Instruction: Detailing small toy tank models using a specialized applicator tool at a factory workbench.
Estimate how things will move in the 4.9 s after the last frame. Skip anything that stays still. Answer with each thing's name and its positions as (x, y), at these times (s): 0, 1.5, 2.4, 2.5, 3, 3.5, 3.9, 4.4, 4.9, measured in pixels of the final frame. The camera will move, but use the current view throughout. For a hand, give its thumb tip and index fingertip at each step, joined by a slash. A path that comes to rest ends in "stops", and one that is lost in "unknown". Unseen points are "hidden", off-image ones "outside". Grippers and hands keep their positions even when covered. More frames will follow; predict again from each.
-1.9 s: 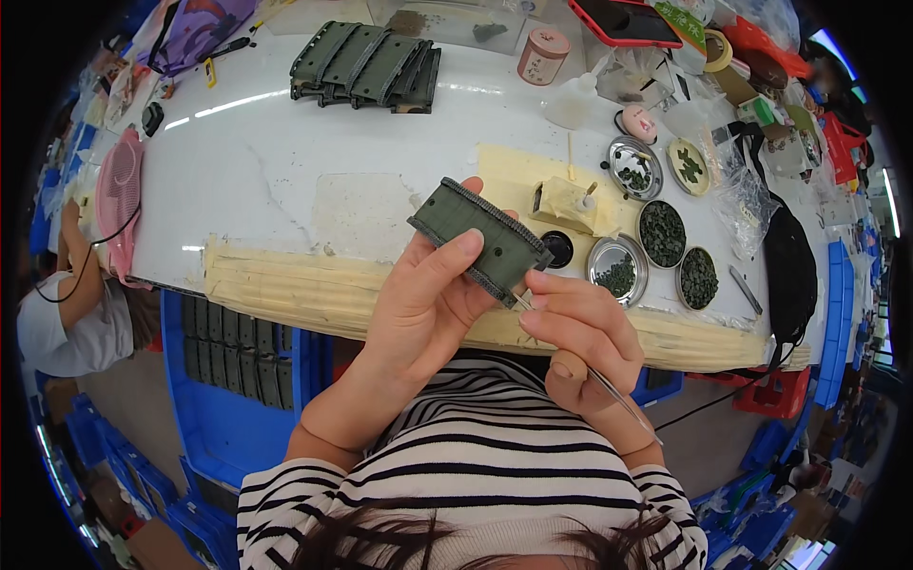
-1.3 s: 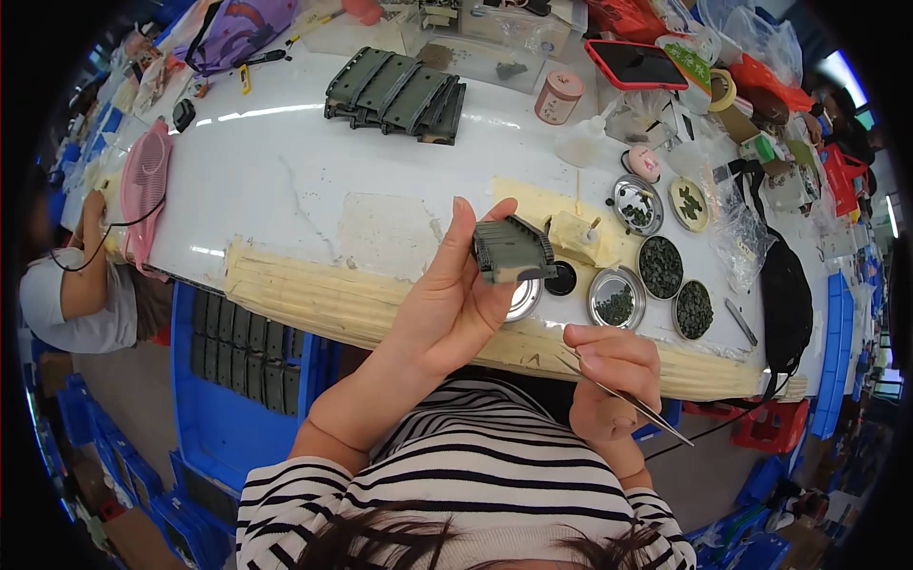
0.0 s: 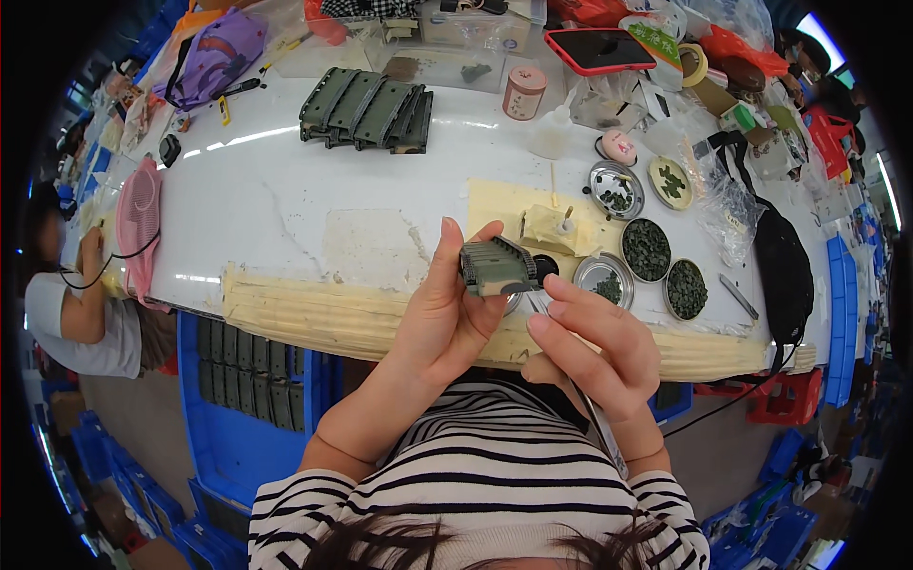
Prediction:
green camouflage toy tank hull: (498, 266) (482, 212) (493, 240) (494, 250) (486, 258) (480, 266) (509, 335) (507, 347) (495, 299)
metal tweezers: (582, 389) (628, 377) (597, 374) (593, 375) (585, 377) (597, 379) (622, 365) (700, 327) (648, 262)
left hand: (429, 224)/(499, 231) (416, 187)/(490, 204) (422, 201)/(480, 215) (422, 207)/(477, 216) (415, 217)/(469, 222) (396, 239)/(448, 219) (452, 356)/(459, 235) (506, 369)/(531, 319) (508, 316)/(505, 264)
right hand: (525, 357)/(535, 321) (558, 367)/(582, 305) (539, 344)/(550, 300) (540, 334)/(546, 299) (539, 332)/(538, 307) (549, 374)/(563, 318) (535, 393)/(601, 353) (676, 277)/(676, 252) (650, 244)/(655, 243)

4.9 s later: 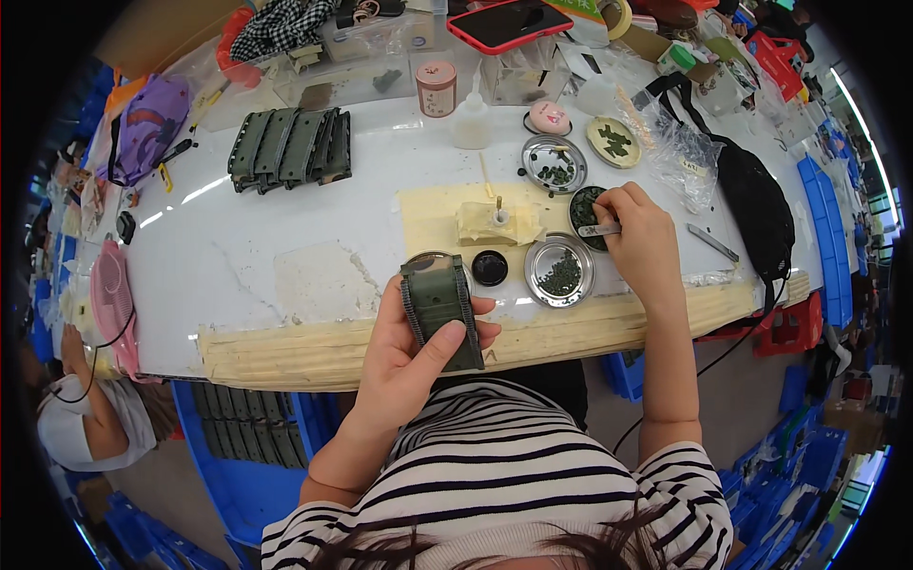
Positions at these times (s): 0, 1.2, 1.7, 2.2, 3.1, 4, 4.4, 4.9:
green camouflage toy tank hull: (441, 311) (465, 325) (466, 325) (465, 327) (460, 332) (452, 334) (462, 338) (463, 334)
metal tweezers: (605, 229) (602, 312) (573, 338) (557, 363) (685, 265) (670, 262) (668, 260) (691, 276)
left hand: (456, 325)/(444, 272) (475, 346)/(467, 291) (478, 347)/(468, 295) (476, 347)/(467, 297) (473, 351)/(466, 298) (467, 353)/(458, 305) (477, 358)/(470, 311) (472, 350)/(423, 260)
right hand: (602, 211)/(608, 209) (520, 299)/(521, 279) (505, 297)/(504, 276) (512, 311)/(499, 285) (670, 248)/(670, 234) (660, 241)/(665, 239) (655, 239)/(660, 238) (649, 248)/(650, 232)

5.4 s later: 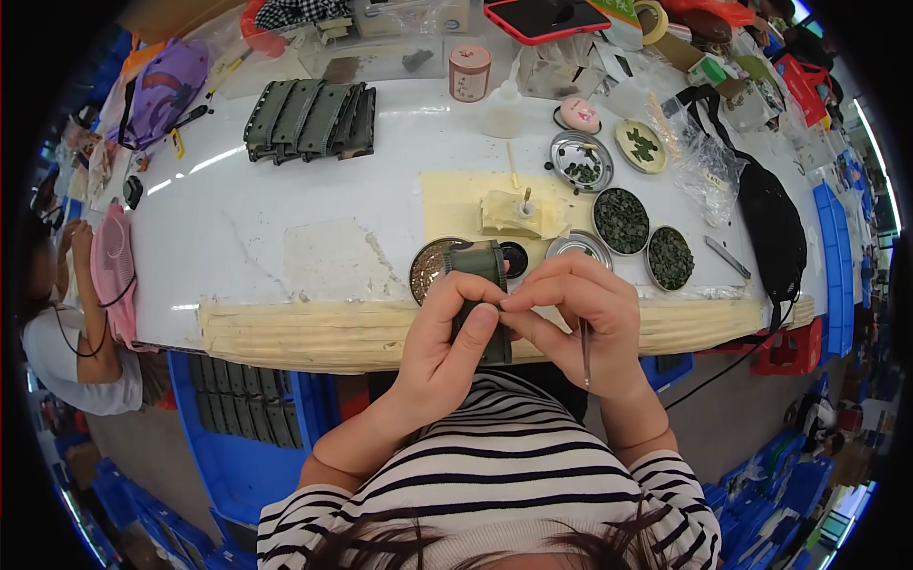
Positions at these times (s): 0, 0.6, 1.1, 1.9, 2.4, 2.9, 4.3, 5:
green camouflage toy tank hull: (479, 296) (484, 307) (490, 309) (492, 308) (466, 301) (453, 307) (465, 332) (458, 301)
metal tweezers: (585, 342) (552, 354) (546, 362) (550, 381) (644, 344) (605, 260) (616, 288) (594, 252)
thin wooden glue applicator stick: (528, 197) (528, 197) (528, 197) (528, 197) (528, 197) (528, 197) (506, 252) (543, 200)
left hand: (485, 309)/(502, 301) (491, 326)/(468, 238) (486, 329)/(479, 245) (491, 338)/(476, 250) (472, 317)/(466, 249) (456, 308)/(472, 262) (434, 278)/(487, 274) (424, 278)/(460, 235)
right hand: (516, 319)/(517, 298) (512, 295)/(513, 271) (519, 304)/(510, 272) (512, 314)/(503, 285) (584, 266)/(585, 253) (569, 213)/(568, 196) (538, 242)/(525, 232) (556, 202)/(563, 192)

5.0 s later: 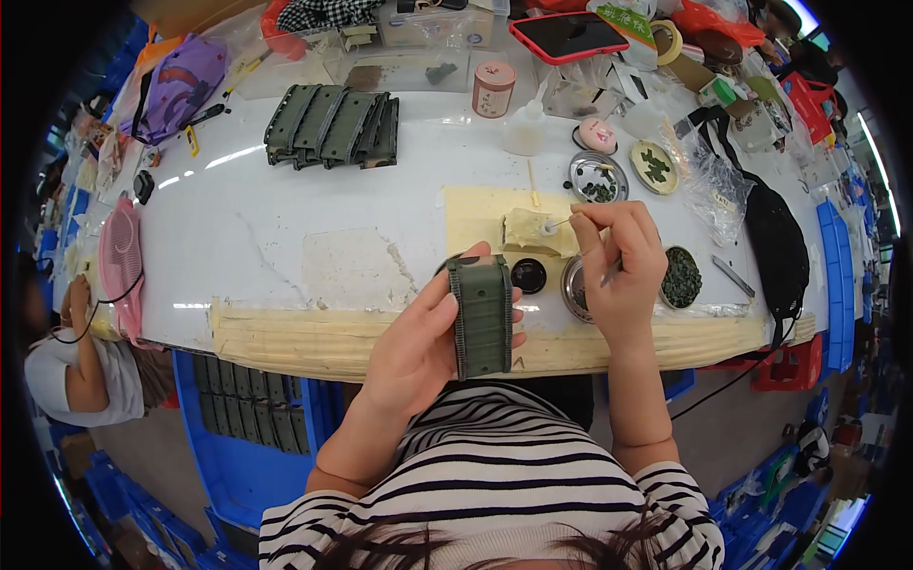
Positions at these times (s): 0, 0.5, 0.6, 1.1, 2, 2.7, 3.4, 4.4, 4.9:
green camouflage toy tank hull: (481, 315) (476, 324) (479, 325) (479, 325) (483, 316) (470, 318) (267, 262) stops
green camouflage toy tank hull: (349, 127) (349, 127) (349, 127) (349, 127) (349, 127) (349, 127) (349, 127) (360, 223) (488, 314)
metal tweezers: (611, 271) (640, 331) (630, 324) (623, 319) (584, 267) (603, 346) (646, 323) (604, 339) (569, 369)
thin wooden glue applicator stick: (565, 219) (575, 269) (554, 275) (545, 272) (548, 216) stops
left hand: (451, 292)/(483, 250) (502, 340)/(493, 277) (506, 342)/(497, 279) (508, 344)/(497, 275) (438, 306)/(497, 274) (411, 278)/(484, 273) (276, 247)/(245, 225) (313, 222)/(322, 192) (462, 312)/(480, 268)
right hand: (576, 222)/(583, 212) (584, 263)/(582, 252) (576, 272)/(566, 260) (566, 274)/(556, 261) (564, 230)/(568, 206) (555, 288)/(560, 256) (611, 277)/(610, 255) (544, 313)/(551, 257) (508, 336)/(516, 301)

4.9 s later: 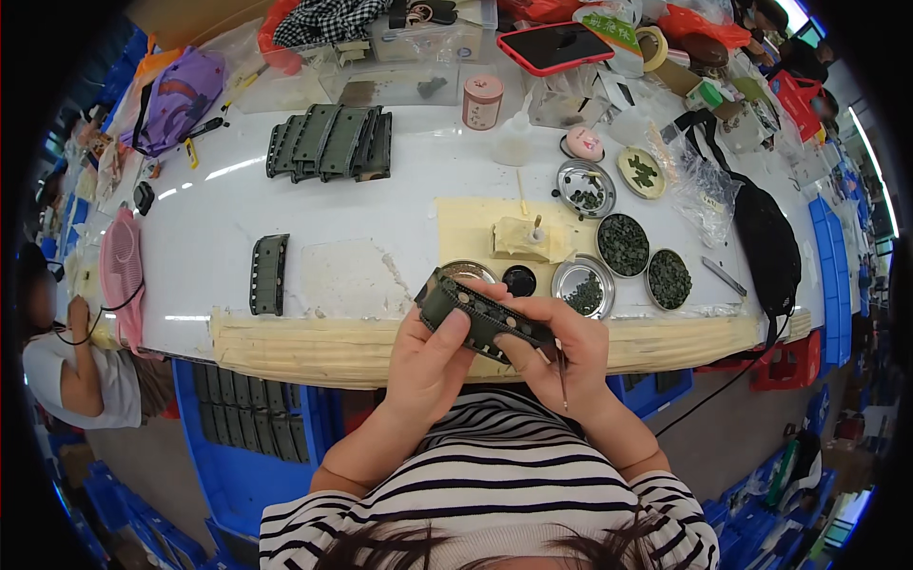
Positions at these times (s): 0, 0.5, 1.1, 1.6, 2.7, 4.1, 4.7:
green camouflage toy tank hull: (482, 319) (475, 343) (484, 345) (499, 347) (508, 373) (489, 358) (489, 377)
metal tweezers: (561, 370) (666, 341) (640, 291) (647, 317) (610, 344) (590, 297) (593, 317)
left hand: (456, 316)/(474, 274) (472, 324)/(493, 312) (493, 334)/(499, 318) (500, 318)/(512, 299) (503, 307)/(512, 345) (498, 340)/(509, 321) (502, 363)/(523, 352)
right hand: (501, 339)/(509, 306) (712, 337)/(627, 316) (608, 282)/(605, 278) (601, 310)/(592, 301) (550, 354)/(544, 334) (546, 289)/(541, 279) (570, 317)/(531, 333)

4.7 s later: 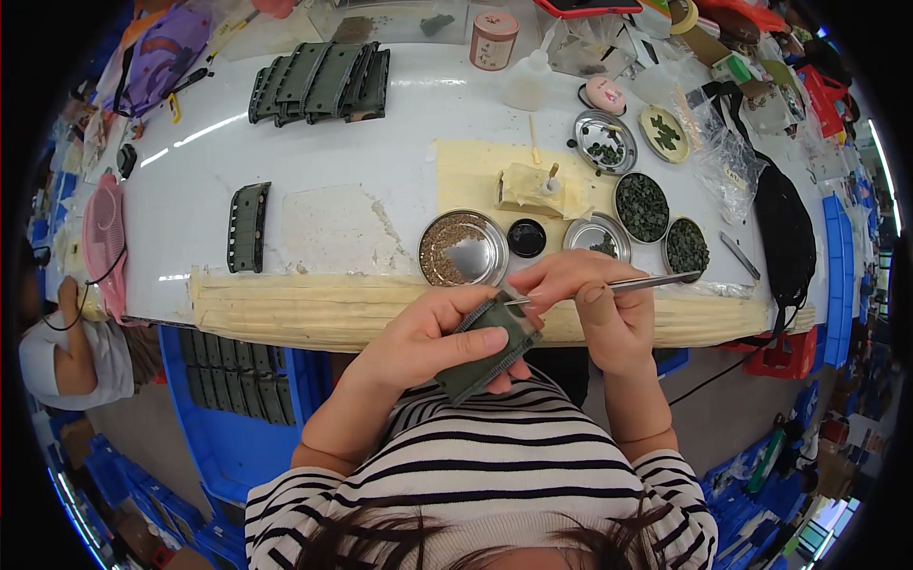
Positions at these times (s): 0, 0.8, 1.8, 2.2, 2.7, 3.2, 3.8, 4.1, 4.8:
green camouflage toy tank hull: (488, 346) (479, 372) (476, 372) (477, 372) (482, 368) (434, 322) (428, 337) (425, 337) (430, 350)
metal tweezers: (613, 286) (608, 294) (610, 298) (614, 307) (615, 308) (634, 348) (579, 361) (573, 361) (583, 353)
left hand: (503, 332)/(527, 319) (500, 371)/(530, 362) (498, 369)/(534, 359) (501, 368)/(534, 355) (504, 369)/(538, 351) (436, 341)/(457, 295) (438, 347)/(471, 310) (436, 349)/(469, 312) (437, 365)/(476, 329)
right hand: (587, 285)/(539, 300) (578, 306)/(545, 333) (572, 317)/(545, 334) (566, 327)/(546, 339) (585, 328)/(555, 331) (616, 383)/(572, 342) (534, 400)/(504, 342) (527, 399)/(495, 343) (538, 390)/(508, 356)

